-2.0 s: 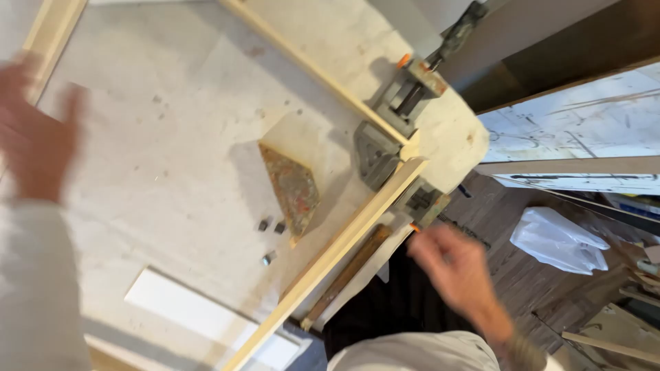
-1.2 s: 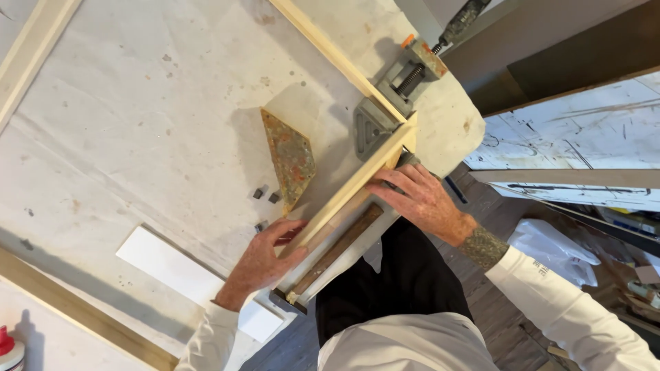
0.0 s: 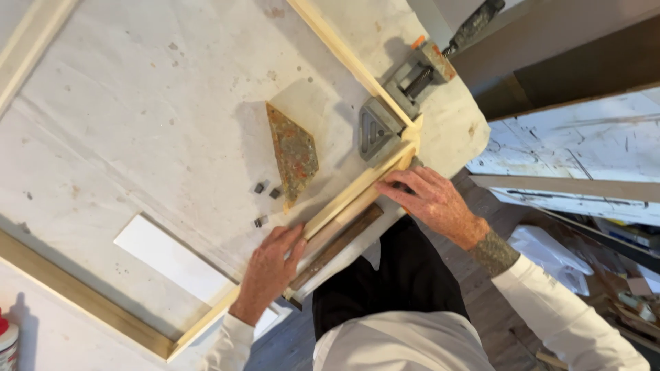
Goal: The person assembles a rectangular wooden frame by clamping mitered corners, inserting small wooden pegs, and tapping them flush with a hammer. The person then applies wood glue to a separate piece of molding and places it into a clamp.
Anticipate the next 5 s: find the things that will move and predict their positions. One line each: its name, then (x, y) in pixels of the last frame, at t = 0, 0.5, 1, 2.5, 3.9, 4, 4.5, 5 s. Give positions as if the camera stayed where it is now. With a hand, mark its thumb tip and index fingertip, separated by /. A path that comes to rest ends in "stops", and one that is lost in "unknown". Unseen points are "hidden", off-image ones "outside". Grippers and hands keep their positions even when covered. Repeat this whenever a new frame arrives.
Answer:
rectangular wooden frame: (304, 232) (304, 237) (304, 237) (297, 250) (293, 242) stops
paint-stained triangular block: (293, 154) (303, 150) (373, 125) (372, 136) (368, 128) (368, 127) (367, 127) (373, 125)
short wooden strip: (351, 210) (358, 206) (358, 206) (355, 207) (341, 216) stops
gray corner clamp with black screw handles: (407, 91) (407, 91) (407, 91) (404, 188) (402, 191) (402, 190) (403, 189) (414, 188)
left hand: (302, 243)/(303, 226) (294, 162)/(280, 141) (360, 141)/(345, 122) (342, 221)/(365, 205) (388, 178)/(399, 171) (388, 176)/(398, 171) (385, 182)/(399, 171) (395, 175)/(399, 171)
right hand: (397, 186)/(378, 183) (442, 109)/(442, 97) (446, 69)/(438, 60) (447, 249)/(453, 223) (440, 247)/(447, 219) (444, 243)/(445, 217) (447, 231)/(436, 222) (423, 237)/(449, 234)

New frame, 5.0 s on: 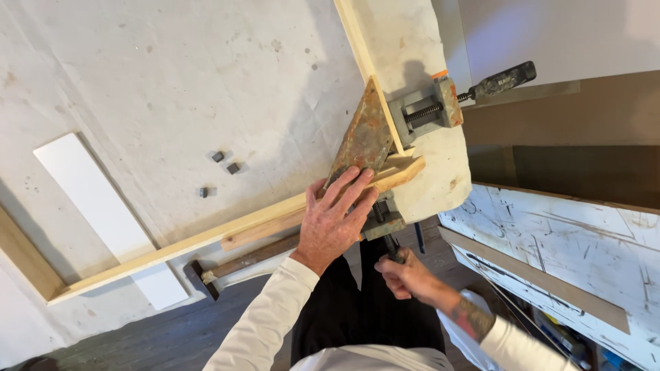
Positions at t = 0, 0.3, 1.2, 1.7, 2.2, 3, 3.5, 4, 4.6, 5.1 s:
paint-stained triangular block: (366, 136) (368, 135) (372, 123) (367, 126) (366, 124) (367, 123) (366, 122) (368, 124) (371, 121) (372, 111)
short wooden strip: (294, 220) (297, 219) (307, 214) stops
gray corner clamp with black screw handles: (384, 216) (382, 215) (425, 109) (420, 119) (417, 118) (420, 116) (420, 117) (420, 115) (429, 119) (426, 109)
left hand: (368, 195)/(374, 192) (367, 200)/(376, 192) (399, 178)/(409, 149) (397, 174)/(402, 150) (398, 171)/(402, 151) (398, 170)/(402, 152) (398, 170)/(400, 154) (396, 174)/(396, 165) (393, 176)/(397, 160) (398, 189)/(402, 155)
right hand: (374, 268)/(399, 274) (388, 277)/(412, 271) (390, 25)/(387, 6) (491, 74)/(491, 98) (511, 84)/(502, 76) (495, 62)/(516, 92) (500, 63)/(494, 86) (461, 108)/(496, 87) (485, 112)/(505, 108) (484, 194)/(481, 214)

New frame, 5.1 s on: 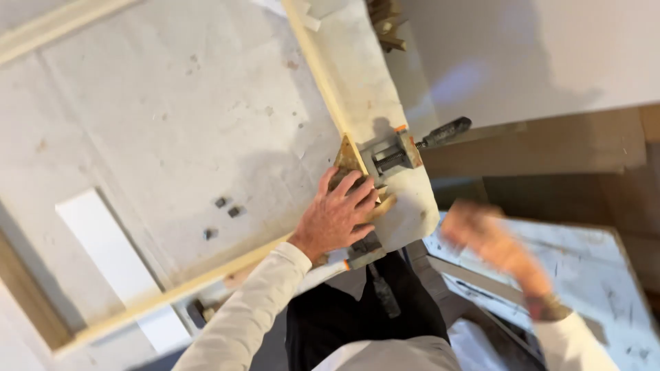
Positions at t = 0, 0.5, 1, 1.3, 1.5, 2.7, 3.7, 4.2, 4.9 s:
paint-stained triangular block: (348, 160) (349, 159) (347, 158) (348, 159) (347, 158) (345, 183) (345, 183) (356, 174) (368, 176)
short wooden strip: (384, 206) (384, 206) (384, 206) (384, 206) (384, 206) (320, 241) (319, 242) (315, 263) (359, 244)
gray corner clamp with black screw handles: (390, 157) (366, 246) (362, 247) (361, 248) (382, 160) stops
left hand: (374, 221)/(374, 193) (376, 218)/(378, 192) (373, 219)/(377, 194) (374, 220)/(377, 196) (372, 219)/(378, 194) (284, 246)/(293, 233) (292, 241)/(298, 231) (368, 222)/(385, 210) (388, 218)/(404, 199)
right hand: (443, 221)/(445, 238) (364, 283)/(384, 304) (381, 291)/(383, 273) (377, 290)/(388, 273) (352, 290)/(397, 261) (347, 237)/(371, 216) (346, 238)/(372, 210) (353, 233)/(380, 211) (383, 230)/(386, 211)

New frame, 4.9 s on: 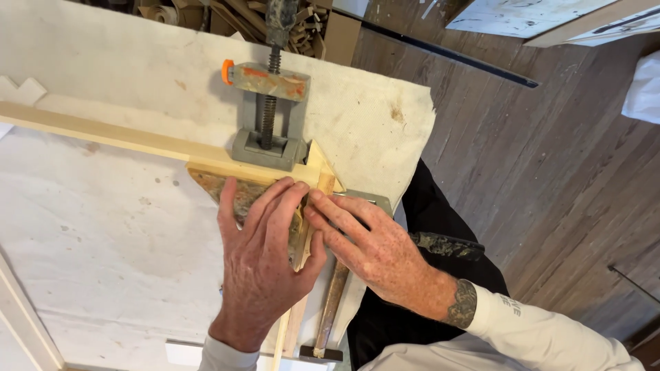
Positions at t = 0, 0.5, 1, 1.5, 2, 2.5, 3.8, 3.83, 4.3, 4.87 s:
paint-stained triangular block: (247, 198) (250, 200) (253, 201) (260, 204) (260, 198) (255, 204) (237, 196) (237, 199) (235, 190) (261, 204)
short wooden strip: (299, 304) (307, 272) (305, 280) (307, 274) stops
gray corner clamp with black screw handles: (268, 124) (268, 124) (268, 124) (268, 124) (364, 219) (362, 227) (263, 124) stops
left hand: (314, 224)/(302, 190) (317, 230)/(313, 205) (322, 233)/(315, 206) (320, 243)/(315, 204) (321, 237)/(313, 199) (318, 239)/(312, 204) (294, 221)/(302, 210) (294, 221)/(303, 210) (313, 231)/(298, 210) (455, 293)/(481, 255)
right hand: (327, 238)/(310, 210) (332, 234)/(315, 218) (328, 240)/(320, 224) (419, 278)/(428, 235) (464, 237)/(446, 233) (430, 266)/(429, 231) (337, 221)/(309, 151) (336, 223)/(308, 152) (403, 220)/(397, 118) (450, 136)/(414, 133)

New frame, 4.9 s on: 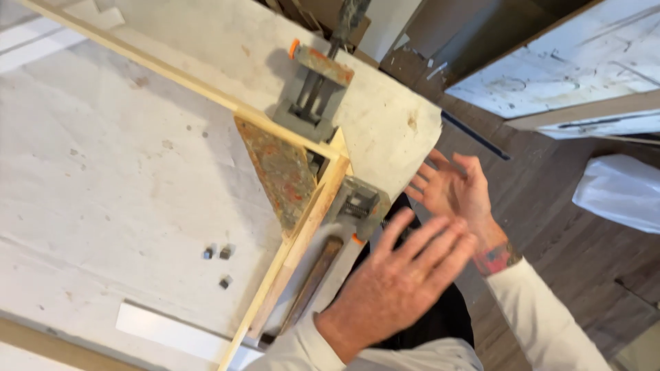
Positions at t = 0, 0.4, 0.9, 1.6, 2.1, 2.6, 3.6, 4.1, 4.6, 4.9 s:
small metal V-nail: (224, 282) (224, 282) (224, 282) (224, 282) (231, 277) (228, 370) outside (222, 321) (211, 285) (211, 285)
small metal V-nail: hidden hidden hidden hidden hidden hidden outside (243, 325) outside outside
left hand: (441, 265)/(467, 233) (356, 338)/(338, 304) outside outside (237, 288)/(219, 277) outside/(230, 370) outside (225, 285)/(216, 278) outside outside
right hand: (451, 154)/(424, 147) (574, 209)/(513, 176) outside outside outside outside outside (241, 324)/(256, 324) outside outside

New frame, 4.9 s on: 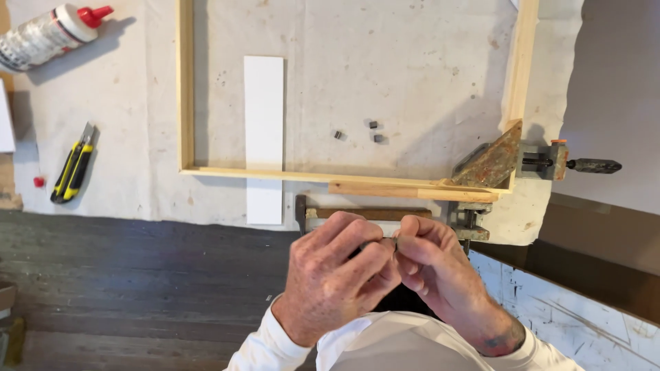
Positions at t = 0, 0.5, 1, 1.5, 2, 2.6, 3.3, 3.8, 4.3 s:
wooden-handled hammer: (361, 214) (361, 214) (361, 214) (356, 216) (447, 193) (546, 147) (542, 145) (542, 142) (540, 136)
small metal V-nail: (393, 242) (427, 321) outside (410, 342) (465, 262) (519, 186) stops
left hand: (389, 242)/(383, 257) (363, 351)/(365, 366) outside (408, 345)/(410, 347) (480, 268)/(484, 264) (507, 186)/(515, 187) (510, 187)/(514, 188) (509, 186)/(515, 189) (508, 187)/(511, 178)
right hand: (397, 239)/(413, 255) (431, 318)/(432, 320) outside (376, 237)/(375, 209) (495, 247)/(483, 221) (522, 185)/(542, 183) (518, 183)/(544, 181) (515, 183)/(541, 180) (517, 185)/(537, 185)

